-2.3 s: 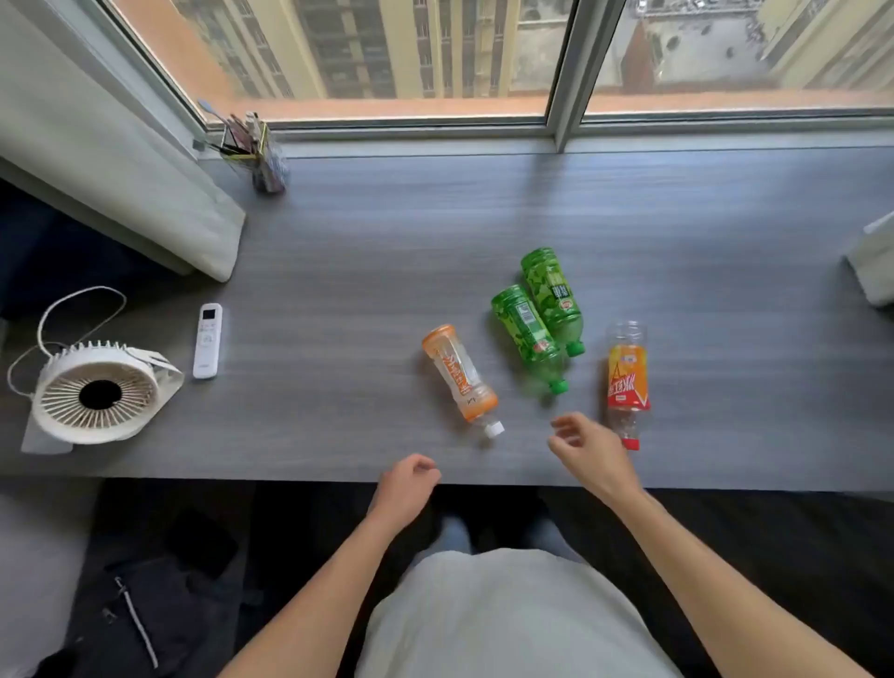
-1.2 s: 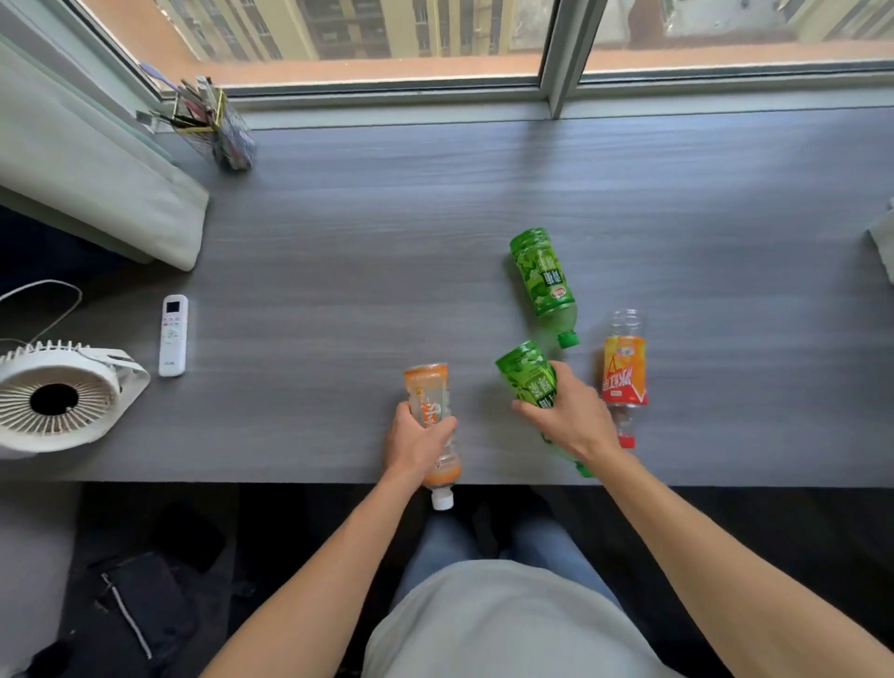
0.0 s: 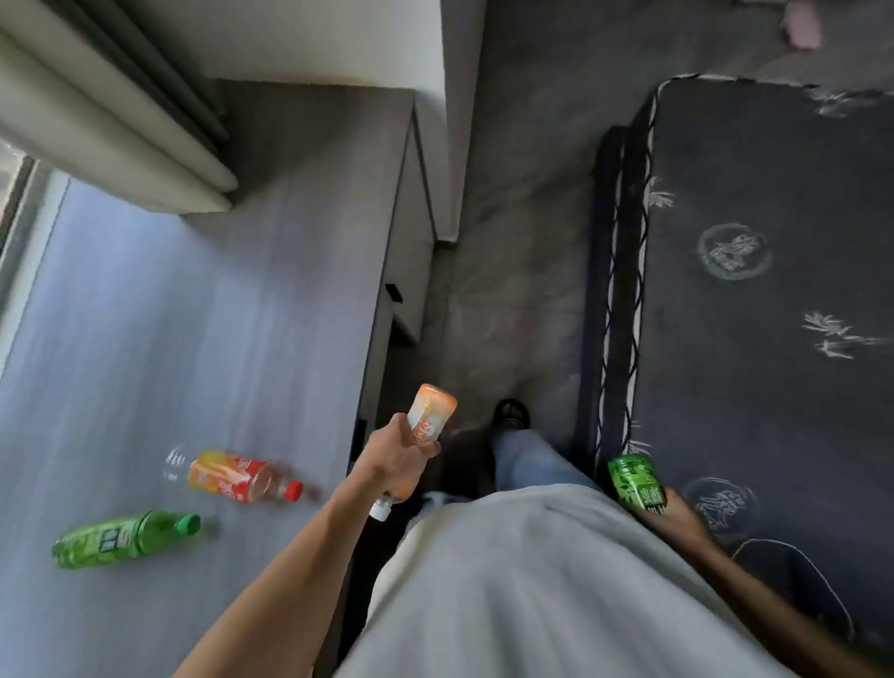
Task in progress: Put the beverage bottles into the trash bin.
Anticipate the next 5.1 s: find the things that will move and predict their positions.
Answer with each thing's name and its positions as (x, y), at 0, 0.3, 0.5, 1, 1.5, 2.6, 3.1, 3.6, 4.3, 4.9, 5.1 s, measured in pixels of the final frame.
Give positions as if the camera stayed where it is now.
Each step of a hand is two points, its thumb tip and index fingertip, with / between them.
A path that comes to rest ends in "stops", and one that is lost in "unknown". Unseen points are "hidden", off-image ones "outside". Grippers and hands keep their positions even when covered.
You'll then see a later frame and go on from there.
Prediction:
orange-label bottle with white cap: (415, 445) (424, 398) (420, 364) (487, 157) (535, 48) outside outside outside outside outside outside
green tea bottle: (644, 500) (642, 394) (637, 311) (676, 252) (724, 110) outside outside outside outside outside outside
left hand: (437, 444)/(410, 444) (443, 392)/(417, 393) (444, 363)/(416, 364) (508, 154)/(487, 156) (556, 45)/(532, 52) outside outside outside outside outside outside
right hand: (619, 508)/(636, 508) (615, 383)/(632, 384) (611, 295)/(629, 298) (658, 231)/(675, 242) (708, 79)/(721, 101) outside outside outside outside outside outside

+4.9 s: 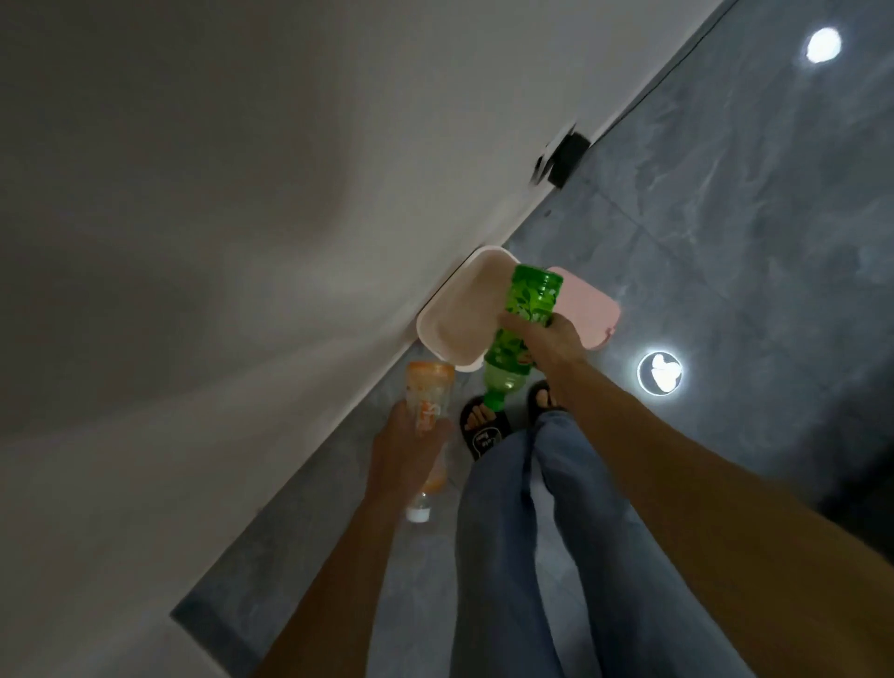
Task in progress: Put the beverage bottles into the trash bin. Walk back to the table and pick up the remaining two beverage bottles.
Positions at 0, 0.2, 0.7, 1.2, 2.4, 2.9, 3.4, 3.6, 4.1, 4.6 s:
orange-label bottle with white cap: (426, 431) (440, 382) (455, 353) (454, 355) (473, 301) stops
green tea bottle: (518, 331) (491, 308) (477, 291) (479, 294) (489, 320) (489, 320) (489, 320) (489, 320) (489, 320) hidden
left hand: (450, 419)/(427, 419) (459, 370)/(442, 373) (472, 351)/(458, 347) (473, 350)/(458, 349) (482, 311)/(471, 291) (468, 423)/(473, 421) outside outside outside outside
right hand: (499, 318)/(512, 323) (476, 299)/(496, 300) (460, 285)/(480, 291) (476, 296)/(478, 295) (515, 339)/(502, 328) (556, 417)/(555, 424) (754, 673)/(736, 644) outside (855, 643)/(820, 580) outside

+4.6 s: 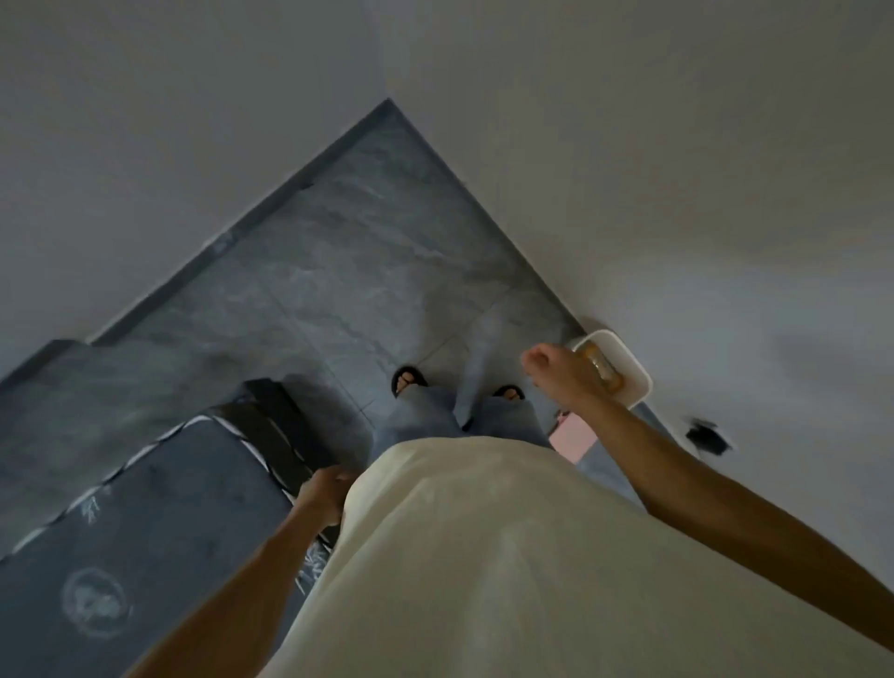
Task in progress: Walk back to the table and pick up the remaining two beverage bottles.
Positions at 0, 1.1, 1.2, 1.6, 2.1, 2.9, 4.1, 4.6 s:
left hand: (353, 488)/(358, 490) (220, 369)/(234, 370) (225, 384)/(239, 385) (209, 413)/(220, 407) outside outside outside outside
right hand: (527, 358)/(525, 370) (343, 200)/(356, 212) (293, 187)/(311, 197) (110, 218)/(125, 223) (41, 202)/(66, 205) outside outside outside

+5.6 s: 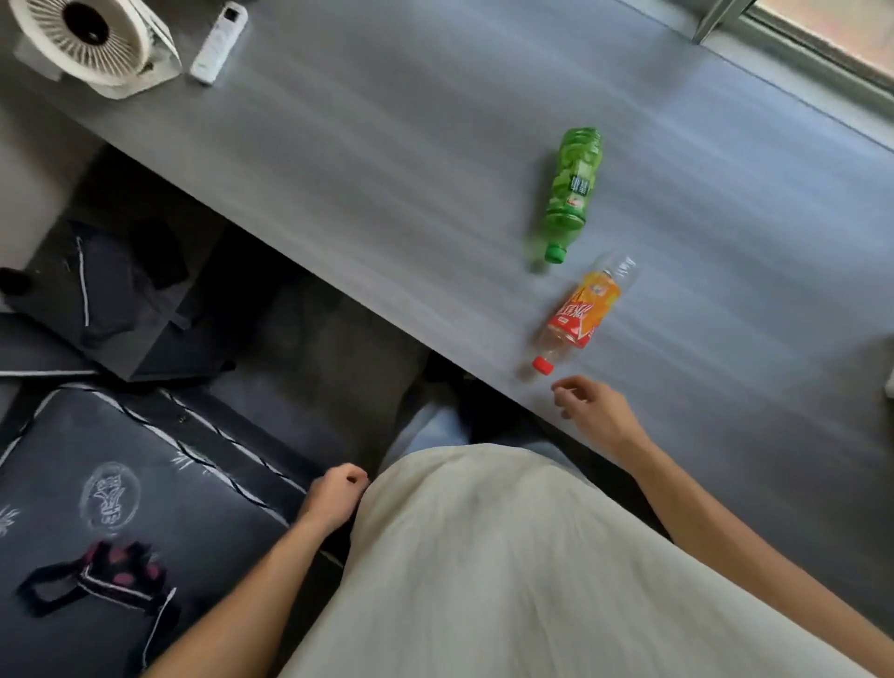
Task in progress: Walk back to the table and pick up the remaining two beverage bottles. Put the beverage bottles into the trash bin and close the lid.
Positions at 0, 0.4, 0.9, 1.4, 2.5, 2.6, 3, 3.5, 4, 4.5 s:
green tea bottle: (573, 190) (573, 190) (571, 190) (541, 226) (524, 418) (549, 455) (600, 533) (659, 541) outside outside
red and yellow label bottle with red cap: (584, 310) (584, 310) (582, 314) (590, 328) (465, 617) (441, 633) outside outside outside outside
left hand: (364, 478)/(373, 483) (414, 320)/(420, 321) (603, 182)/(554, 171) (569, 230)/(544, 215) (528, 459)/(546, 425) (549, 498)/(571, 464) (592, 577)/(618, 540) (660, 588)/(672, 549) outside outside
right hand: (561, 391)/(553, 392) (588, 357)/(605, 359) (577, 286)/(629, 309) (580, 312)/(604, 321) (479, 589)/(471, 612) (448, 610)/(439, 629) outside outside outside outside

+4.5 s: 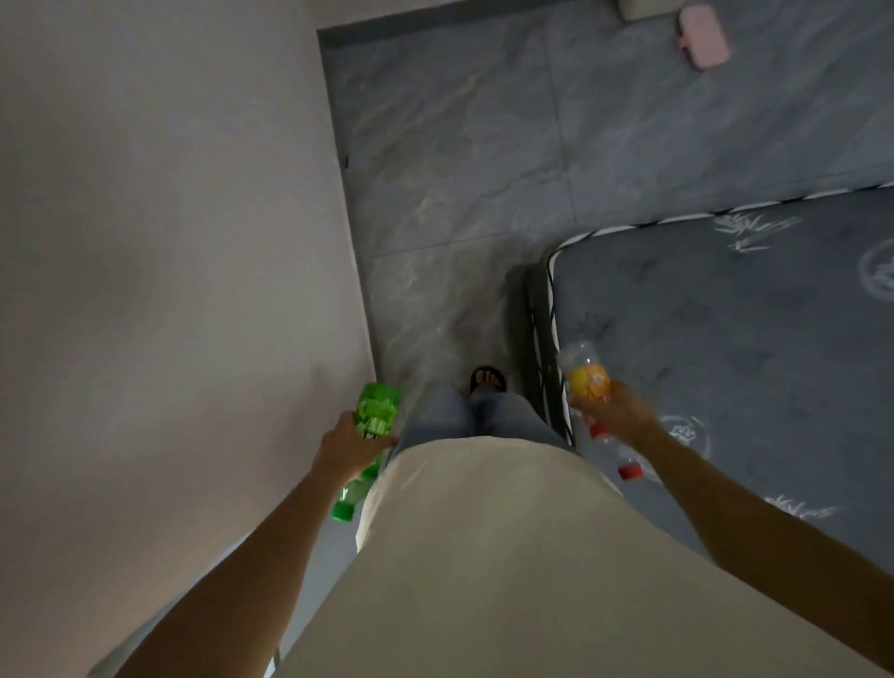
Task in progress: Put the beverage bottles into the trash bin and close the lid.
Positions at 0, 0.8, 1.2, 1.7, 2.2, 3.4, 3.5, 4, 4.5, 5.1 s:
green tea bottle: (366, 445) (371, 105) outside outside outside outside outside outside outside outside
red and yellow label bottle with red cap: (598, 404) (583, 230) (634, 179) outside outside outside outside outside outside outside
left hand: (399, 438)/(367, 428) (401, 145)/(386, 142) (497, 26)/(472, 23) outside outside outside outside outside outside outside
right hand: (567, 398)/(588, 407) (556, 228)/(579, 239) (603, 189)/(616, 196) outside/(719, 1) outside outside outside outside outside outside

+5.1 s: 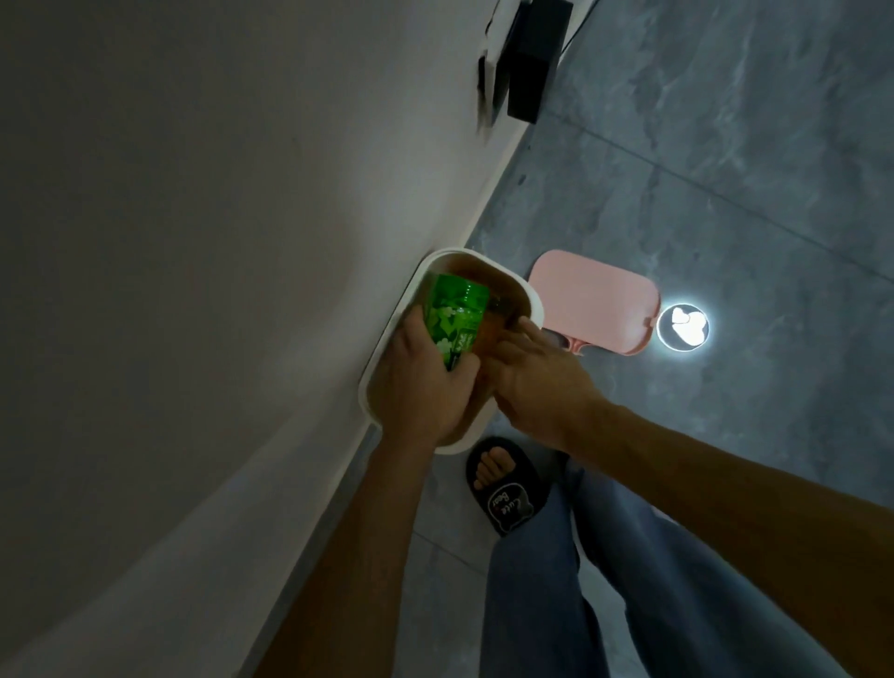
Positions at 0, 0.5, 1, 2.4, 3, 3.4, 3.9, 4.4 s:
green tea bottle: (444, 343) (450, 338) (456, 308) (456, 308) (456, 308) hidden hidden hidden
pink trash bin lid: (594, 302) (594, 302) (594, 302) (589, 496) (465, 395) (450, 336) stops
left hand: (474, 353)/(421, 301) (470, 345)/(421, 307) (608, 356)/(617, 332) (602, 545)/(604, 513) (493, 386)/(494, 318) (476, 397)/(456, 348) (481, 411)/(461, 353) (488, 408)/(461, 356)
right hand: (497, 392)/(474, 363) (499, 387)/(484, 375) (636, 385)/(629, 360) (684, 581)/(645, 508) (528, 404)/(527, 394) (496, 387)/(489, 399) (500, 377)/(512, 379) (500, 380)/(512, 376)

